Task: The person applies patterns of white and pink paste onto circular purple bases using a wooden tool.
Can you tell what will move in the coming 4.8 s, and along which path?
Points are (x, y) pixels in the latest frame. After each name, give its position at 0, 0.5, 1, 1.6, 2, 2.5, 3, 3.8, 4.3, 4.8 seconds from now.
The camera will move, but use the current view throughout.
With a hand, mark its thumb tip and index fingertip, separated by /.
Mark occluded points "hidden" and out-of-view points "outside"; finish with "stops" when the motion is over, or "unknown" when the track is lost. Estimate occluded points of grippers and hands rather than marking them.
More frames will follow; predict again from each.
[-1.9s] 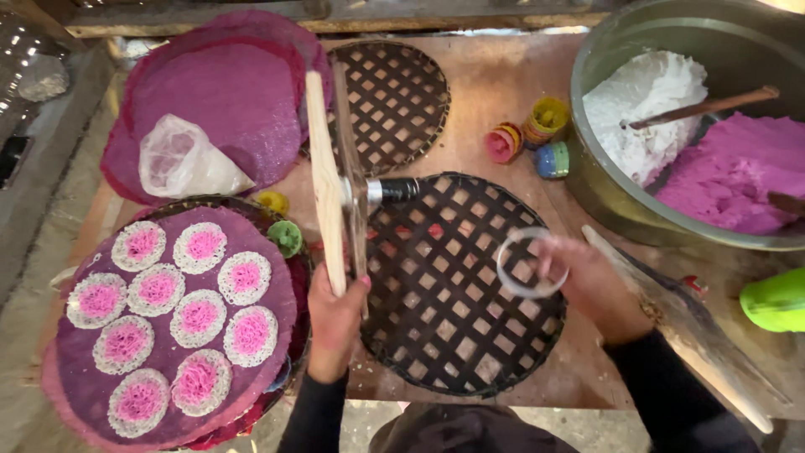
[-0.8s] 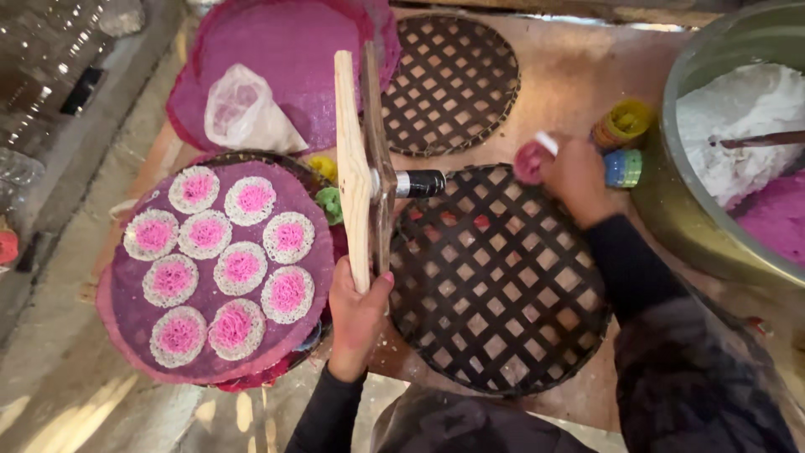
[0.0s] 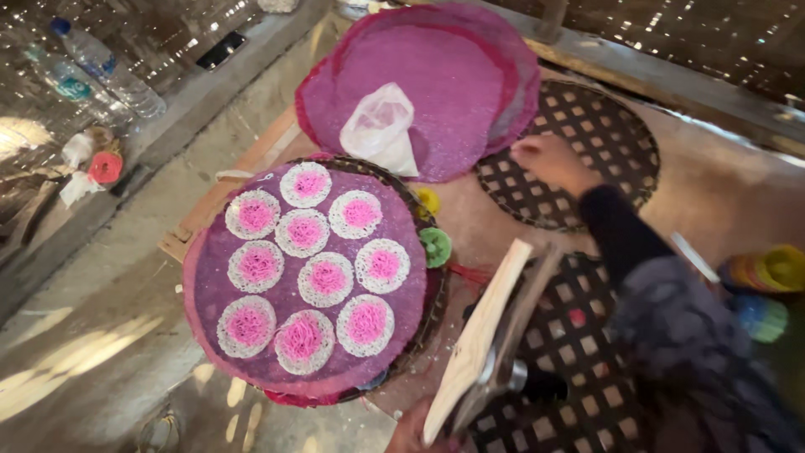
light wooden press plunger: (475, 346) (472, 351) (412, 303) (464, 301) (473, 306) outside (619, 417) outside outside outside
dark wooden press handle with barrel: (506, 371) (503, 373) (447, 334) (496, 329) (504, 331) outside (581, 431) (624, 452) outside outside
round purple mesh cloth: (421, 101) (457, 94) (629, 196) (591, 393) (578, 379) stops
left hand: (459, 433)/(455, 394) (450, 434)/(444, 398) (430, 428)/(418, 407) (473, 437)/(462, 408) (477, 437)/(470, 403) outside/(506, 444) outside/(608, 380) outside/(618, 445) outside outside/(671, 448)
right hand: (518, 152)/(521, 150) (536, 76)/(539, 80) (688, 284)/(687, 290) outside outside outside/(705, 438) outside outside outside outside

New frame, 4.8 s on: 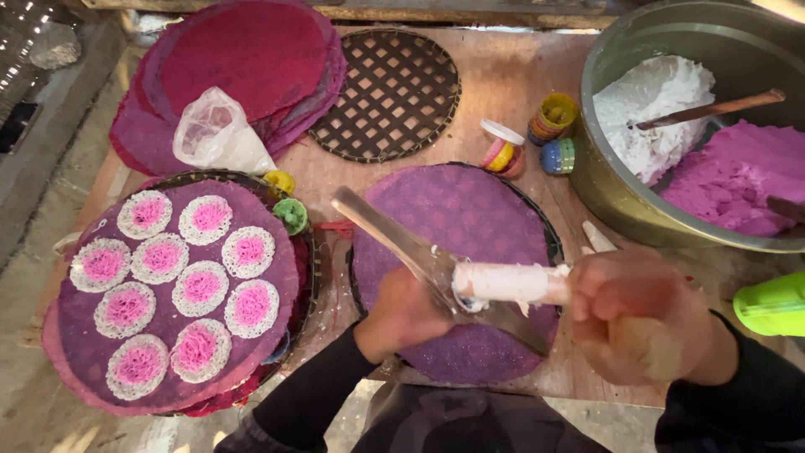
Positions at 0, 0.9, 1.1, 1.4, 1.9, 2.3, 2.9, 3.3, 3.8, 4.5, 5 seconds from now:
light wooden press plunger: (591, 299) (418, 212) (432, 219) (412, 221) (420, 229) (428, 226) (436, 182) (454, 167) (432, 160) (423, 157) (404, 189)
dark wooden press handle with barrel: (463, 289) (355, 314) (388, 304) (386, 304) (402, 304) (405, 302) (460, 239) (481, 214) (487, 230) (467, 213) (316, 253)
thin brown wooden spatula: (711, 111) (711, 111) (710, 117) (789, 55) outside (744, 76) (742, 137) (592, 262) (556, 267) (551, 280) (700, 148)
left hand: (481, 317)/(471, 273) (345, 262)/(349, 234) (371, 265)/(371, 238) (375, 262)/(377, 256) (384, 268)/(379, 258) (380, 274)/(384, 251) (460, 248)/(448, 228) (505, 234)/(494, 208) (488, 211)/(476, 190) (486, 196)/(443, 173) (305, 263)/(315, 211)
right hand: (585, 323)/(601, 312) (617, 136)/(627, 126) (684, 120)/(685, 125) (783, 61)/(789, 70) (764, 48)/(775, 59) (688, 92)/(703, 97) (739, 157)/(745, 153) (602, 271)/(584, 268) (567, 281)/(557, 241) (557, 307)/(558, 288) (682, 144)/(700, 152)

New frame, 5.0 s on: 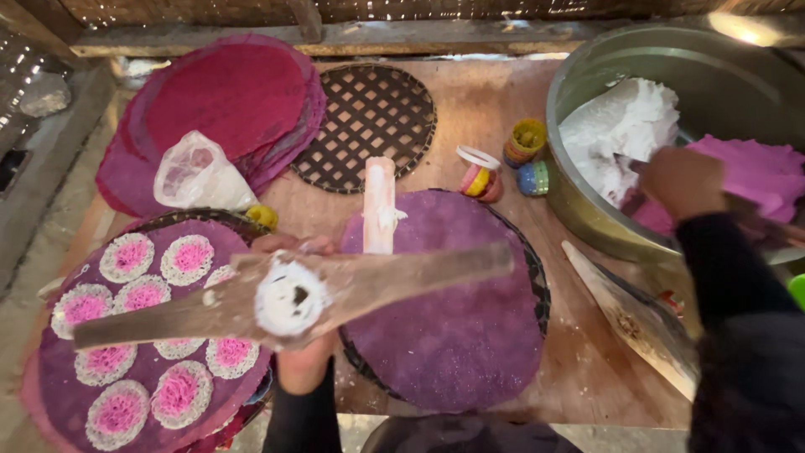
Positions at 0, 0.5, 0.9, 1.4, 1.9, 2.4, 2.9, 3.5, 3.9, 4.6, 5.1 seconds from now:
white plastic ring: (478, 157) (468, 170) (410, 289) (406, 327) (403, 365) stops
light wooden press plunger: (379, 229) (335, 317) (317, 321) (418, 386) (553, 308) (503, 326) (463, 331) (431, 301) (387, 343) (387, 355) (394, 340)
dark wooden press handle with barrel: (293, 298) (223, 406) (173, 412) (272, 369) (382, 331) (417, 371) (429, 356) (405, 342) (372, 379) (374, 388) (382, 368)
thin brown wooden spatula: (654, 174) (587, 219) stops
left hand: (282, 310)/(292, 256) (292, 362)/(271, 331) (277, 350)/(235, 319) (335, 361)/(300, 324) (403, 342)/(377, 311) (430, 390)/(424, 344) (454, 385)/(437, 350) (190, 383)/(230, 289) (189, 411)/(234, 405) (207, 396)/(244, 386) (231, 365)/(258, 366)
right hand: (645, 167)/(663, 174) (465, 172)/(470, 170) (441, 313)/(426, 300) (421, 334)/(370, 377) (551, 322)/(519, 255) (499, 380)/(490, 280) (464, 396)/(460, 311) (482, 324)/(488, 340) (435, 314)/(453, 343) (434, 333)/(472, 343) (430, 331)/(471, 322)

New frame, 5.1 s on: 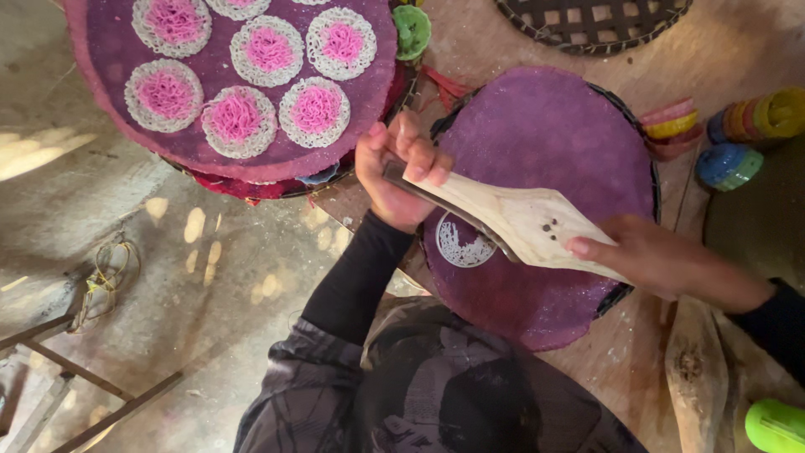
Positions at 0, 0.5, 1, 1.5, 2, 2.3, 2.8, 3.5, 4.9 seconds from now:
white plastic ring: (465, 239) (465, 239) (465, 239) (465, 239) (519, 279) (488, 255) stops
light wooden press plunger: (535, 228) (508, 237) (554, 222) (508, 187) (493, 172) (524, 180) (447, 148) (514, 145) (469, 159)
dark wooden press handle with barrel: (499, 242) (467, 248) (503, 225) (469, 228) (467, 218) (488, 222) (427, 199) (479, 188) (440, 198)
round purple mesh cloth: (541, 208) (541, 208) (541, 208) (541, 208) (541, 208) (541, 208) (541, 208) (580, 247) (555, 236)
dark woven bamboo tray: (541, 206) (541, 206) (541, 206) (541, 206) (541, 206) (541, 206) (532, 233) (577, 243) (557, 233)
left hand: (373, 125)/(395, 147) (338, 138)/(361, 155) (346, 126)/(449, 86) (502, 227)/(500, 175) (505, 222)/(492, 165) (524, 231)/(513, 172) (481, 207)/(471, 160) (525, 206)/(526, 143) (454, 171)/(473, 151)
right hand: (565, 244)/(594, 264) (540, 253)/(581, 278) (580, 248)/(573, 245) (484, 272)/(497, 215) (508, 313)/(552, 237) (546, 299)/(582, 245) (656, 236)/(665, 237) (659, 333)/(692, 334) (696, 185)/(694, 191)

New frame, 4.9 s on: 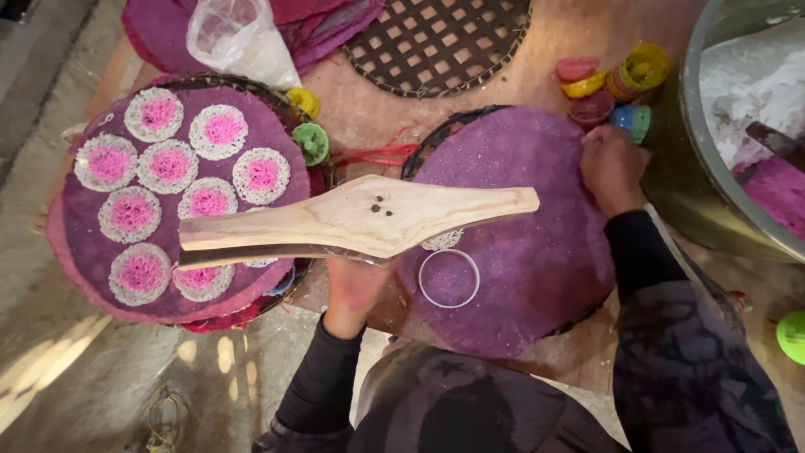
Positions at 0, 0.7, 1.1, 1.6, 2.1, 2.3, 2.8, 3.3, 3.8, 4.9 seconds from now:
light wooden press plunger: (375, 215) (441, 244) (491, 258) (471, 262) (479, 259) (484, 251) (455, 250) (488, 244) (498, 230) (514, 296)
dark wooden press handle with barrel: (367, 257) (408, 271) (457, 280) (444, 284) (452, 280) (457, 271) (421, 265) (453, 259) (458, 239) (455, 262)
left hand: (364, 232)/(378, 205) (450, 271)/(438, 223) (274, 219)/(343, 187) (310, 208)/(340, 241) (330, 213)/(352, 240) (338, 206)/(356, 233) (284, 212)/(325, 227) (436, 246)/(444, 231) (435, 262)/(439, 252) (490, 268)/(488, 236)
right hand: (585, 139)/(588, 143) (554, 237)/(516, 217) (547, 276)/(540, 285) (502, 263)/(524, 293) (507, 264)/(560, 291) (510, 257)/(562, 276) (490, 262)/(518, 267) (512, 257)/(524, 269) (522, 245)/(528, 254) (551, 124)/(550, 64)

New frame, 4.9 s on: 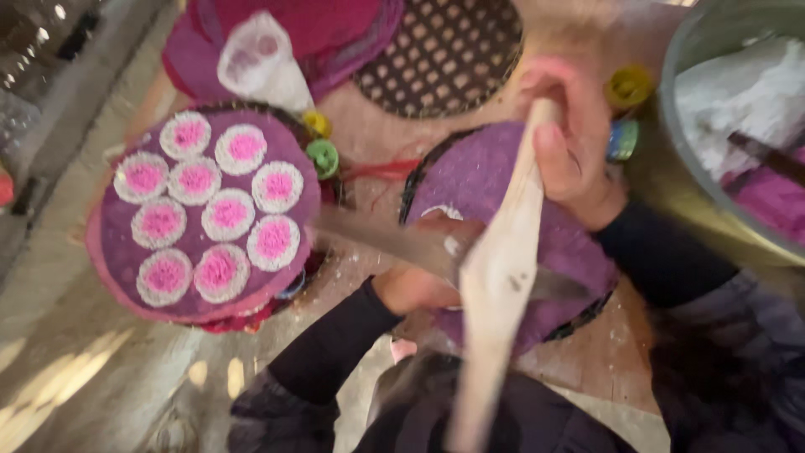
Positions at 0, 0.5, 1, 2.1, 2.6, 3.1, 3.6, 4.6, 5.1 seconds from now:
light wooden press plunger: (501, 277) (683, 289) (620, 202) (553, 175) (552, 179) (552, 167) (565, 174) (563, 107) (486, 92)
dark wooden press handle with barrel: (453, 258) (445, 257) (515, 281) (562, 253) (554, 278) (555, 274) (570, 281) (587, 186) (542, 151)
thin brown wooden spatula: (767, 155) (767, 155) (767, 155) (767, 155) (795, 164) outside (754, 119) (764, 255) (665, 228)
left hand: (486, 263)/(483, 233) (465, 293)/(467, 251) (561, 270)/(549, 219) (581, 220)/(548, 187) (540, 246)/(530, 200) (563, 231)/(576, 204) (580, 240)/(593, 206) (593, 189)/(589, 157) (544, 142)/(551, 114)
right hand: (527, 117)/(526, 68) (663, 220)/(685, 204) (714, 200)/(687, 197) (629, 290)/(628, 251) (791, 161)/(793, 169) outside (752, 132)/(755, 133) (798, 281)/(796, 243) (703, 271)/(699, 234)

